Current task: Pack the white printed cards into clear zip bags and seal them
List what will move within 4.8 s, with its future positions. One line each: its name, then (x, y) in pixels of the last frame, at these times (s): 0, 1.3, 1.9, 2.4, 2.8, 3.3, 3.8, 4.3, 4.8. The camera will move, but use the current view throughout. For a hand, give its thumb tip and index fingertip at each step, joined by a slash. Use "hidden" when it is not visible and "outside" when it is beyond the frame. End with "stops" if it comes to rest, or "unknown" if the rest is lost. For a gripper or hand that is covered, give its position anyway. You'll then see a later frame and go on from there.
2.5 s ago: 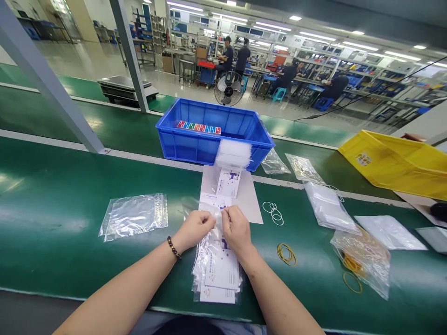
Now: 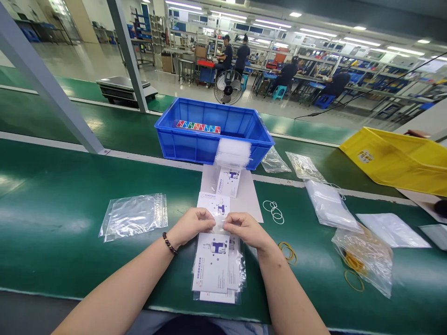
clear zip bag: (135, 215) (135, 215) (178, 229) (195, 233) (197, 235) (206, 242) (210, 253) (211, 256) (211, 257)
white printed card: (214, 204) (214, 204) (214, 204) (214, 204) (214, 204) (214, 204) (214, 204) (214, 204) (232, 198)
left hand: (217, 224)/(214, 222) (195, 206)/(196, 213) (184, 219)/(178, 226) (212, 212)/(211, 221) (214, 220)/(206, 229) (205, 208)/(205, 214) (199, 210)/(199, 217) (205, 206)/(198, 215) (212, 226)/(209, 231)
right hand: (223, 226)/(225, 229) (226, 217)/(226, 218) (215, 217)/(210, 215) (216, 220)/(209, 214) (218, 217)/(219, 228) (216, 219)/(211, 222) (223, 215)/(219, 209) (227, 212)/(223, 205) (244, 200)/(248, 192)

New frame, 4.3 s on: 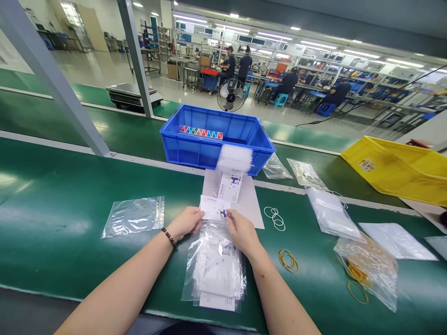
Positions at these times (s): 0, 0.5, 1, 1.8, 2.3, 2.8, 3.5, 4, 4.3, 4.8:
white printed card: (215, 208) (233, 203) (212, 268) stops
clear zip bag: (135, 217) (135, 217) (135, 217) (135, 217) (135, 217) (140, 212) (207, 224) (206, 230) (207, 233) (208, 234)
left hand: (207, 211)/(200, 219) (213, 230)/(210, 236) (220, 227)/(217, 229) (219, 232)/(218, 236) (192, 198)/(192, 203) (159, 219)/(150, 225) (215, 217)/(208, 226) (220, 227)/(212, 231) (219, 228)/(211, 232) (203, 209)/(196, 222)
right hand: (229, 217)/(225, 210) (245, 205)/(249, 198) (223, 233)/(225, 240) (221, 231)/(223, 236) (218, 224)/(219, 208) (216, 222)/(213, 214) (210, 226)/(208, 215) (215, 227)/(211, 225) (216, 224)/(215, 229) (210, 226)/(207, 222)

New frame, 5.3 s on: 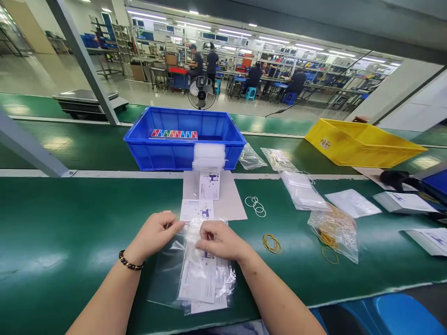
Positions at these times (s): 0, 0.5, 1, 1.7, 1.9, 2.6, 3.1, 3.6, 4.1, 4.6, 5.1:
clear zip bag: (178, 265) (194, 251) (190, 248) (202, 254) (203, 258) (191, 268) (199, 263) (205, 269) (207, 264) stops
white printed card: (197, 210) (197, 210) (188, 211) (211, 206) (208, 214) (191, 275) (200, 269) (205, 277) (206, 275) (206, 275) hidden
white printed card: hidden hidden hidden hidden hidden (210, 204) (210, 204) (210, 204) (211, 205) (221, 182) (210, 263)
left hand: (182, 220)/(171, 233) (183, 212)/(173, 222) (174, 206)/(171, 216) (190, 236)/(189, 241) (192, 232)/(193, 237) (197, 228)/(198, 231) (196, 227)/(191, 232) (203, 234)/(201, 234) (201, 235)/(199, 218) (191, 219)/(196, 215) (189, 212)/(194, 218)
right hand: (195, 243)/(204, 244) (211, 218)/(208, 208) (206, 219)/(203, 209) (224, 201)/(227, 194) (221, 203)/(225, 198) (204, 242)/(202, 246) (207, 228)/(209, 232) (207, 234)/(205, 235) (219, 190)/(217, 185) (242, 171)/(242, 174) (220, 238)/(224, 230)

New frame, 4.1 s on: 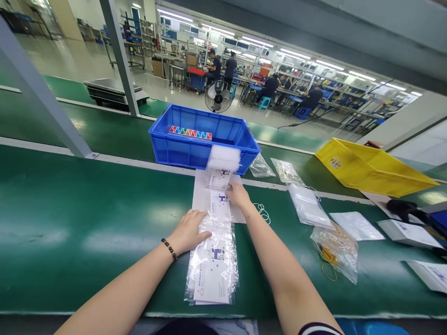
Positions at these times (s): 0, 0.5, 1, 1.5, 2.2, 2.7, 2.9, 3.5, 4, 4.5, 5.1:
white printed card: (220, 205) (239, 185) (217, 258) (219, 265) (217, 268) hidden hidden hidden hidden hidden hidden
stack of bagged cards: (213, 270) (213, 270) (213, 270) (214, 276) (213, 281) (248, 250) (235, 242) (237, 237) (237, 240) stops
left hand: (209, 231)/(208, 215) (202, 215)/(206, 212) (202, 207)/(204, 214) (212, 222)/(207, 217) (209, 249)/(208, 243) (237, 246)/(232, 225) (208, 235)/(203, 206) (223, 236)/(209, 198) (229, 232)/(226, 213) (227, 233)/(223, 213) (240, 236)/(239, 225)
right hand: (228, 192)/(227, 186) (260, 177)/(259, 180) (227, 236)/(231, 230) (222, 262)/(236, 238) (219, 265)/(237, 238) (233, 258)/(232, 239) (232, 247)/(232, 226) (255, 244)/(263, 212) (254, 251)/(263, 218) (252, 246)/(261, 220) (236, 251)/(233, 232)

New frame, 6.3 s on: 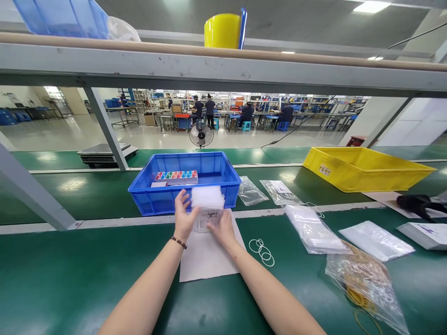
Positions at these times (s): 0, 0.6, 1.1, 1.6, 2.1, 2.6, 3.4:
right hand: (209, 223)/(218, 207) (212, 203)/(218, 187) unknown

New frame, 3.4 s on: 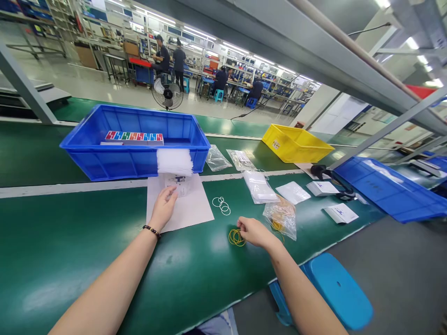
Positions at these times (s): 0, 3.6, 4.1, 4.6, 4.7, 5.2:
stack of bagged cards: (175, 172) hidden hidden (186, 277) (186, 262) (176, 253)
stack of bagged cards: (175, 161) hidden hidden (183, 235) (184, 233) (175, 232)
yellow rubber band: (237, 235) hidden hidden hidden hidden (165, 249)

